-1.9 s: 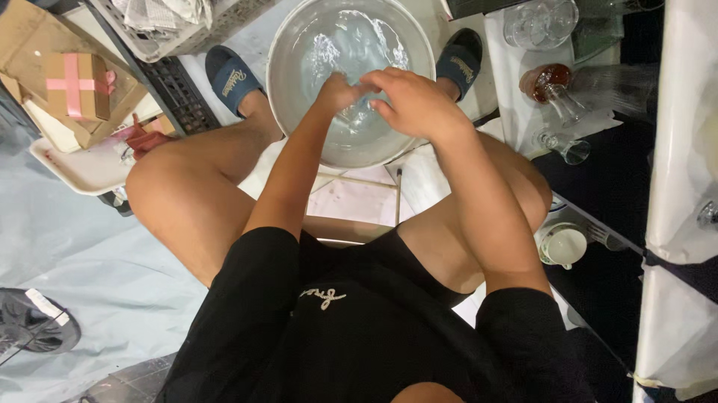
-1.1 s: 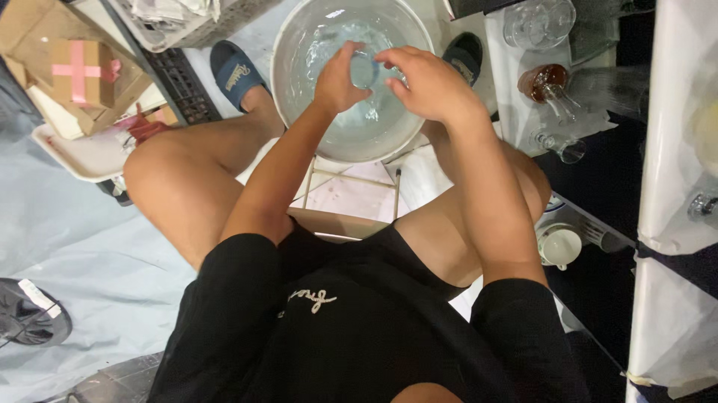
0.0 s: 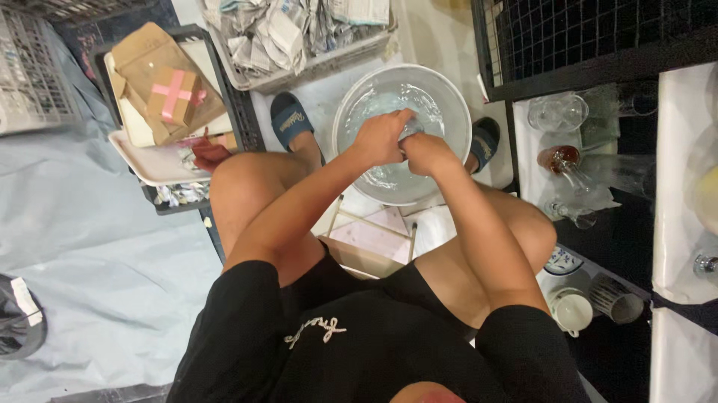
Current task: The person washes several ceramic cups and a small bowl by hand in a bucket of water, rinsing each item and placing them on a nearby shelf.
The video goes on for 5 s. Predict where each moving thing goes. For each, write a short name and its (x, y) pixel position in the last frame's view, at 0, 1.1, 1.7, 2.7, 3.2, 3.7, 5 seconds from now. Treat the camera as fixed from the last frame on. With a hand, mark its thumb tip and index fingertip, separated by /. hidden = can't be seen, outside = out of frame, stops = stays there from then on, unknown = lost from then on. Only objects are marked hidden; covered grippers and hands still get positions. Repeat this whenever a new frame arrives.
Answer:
small clear glass cup with blue pattern: (408, 133) (405, 138) (408, 143) (422, 168) (404, 155) hidden (423, 151)
left hand: (401, 154)/(410, 118) (402, 162)/(401, 123) (412, 161)/(410, 119) (395, 162)/(391, 140) (387, 146)/(380, 125) (384, 144)/(382, 125) (412, 178)/(416, 128)
right hand: (417, 162)/(406, 158) (422, 166)/(421, 135) (396, 169)/(408, 125) (402, 169)/(415, 166) (393, 173)/(411, 152) (385, 153)/(389, 130) (409, 175)/(424, 131)

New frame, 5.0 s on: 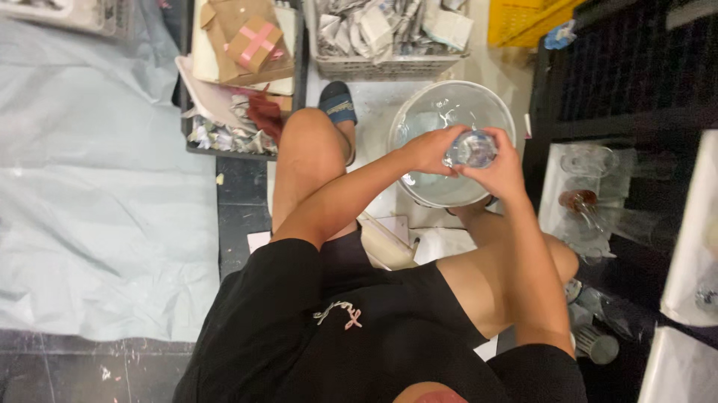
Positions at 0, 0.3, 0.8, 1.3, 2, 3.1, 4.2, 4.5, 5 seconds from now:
small clear glass cup with blue pattern: (472, 150) (464, 150) (452, 149) (449, 147) (442, 161) (440, 153) stops
left hand: (452, 175)/(468, 130) (453, 171)/(459, 126) (445, 168)/(451, 128) (442, 169)/(450, 131) (435, 175)/(448, 141) (434, 173)/(445, 137) (429, 172)/(443, 138) (422, 173)/(432, 142) (433, 166)/(428, 137)
right hand: (456, 167)/(481, 131) (456, 168)/(480, 132) (451, 174)/(456, 144) (449, 171)/(437, 156) (439, 179)/(431, 169) (439, 175)/(430, 168) (444, 174)/(433, 166) (461, 172)/(456, 152) (462, 171)/(457, 152)

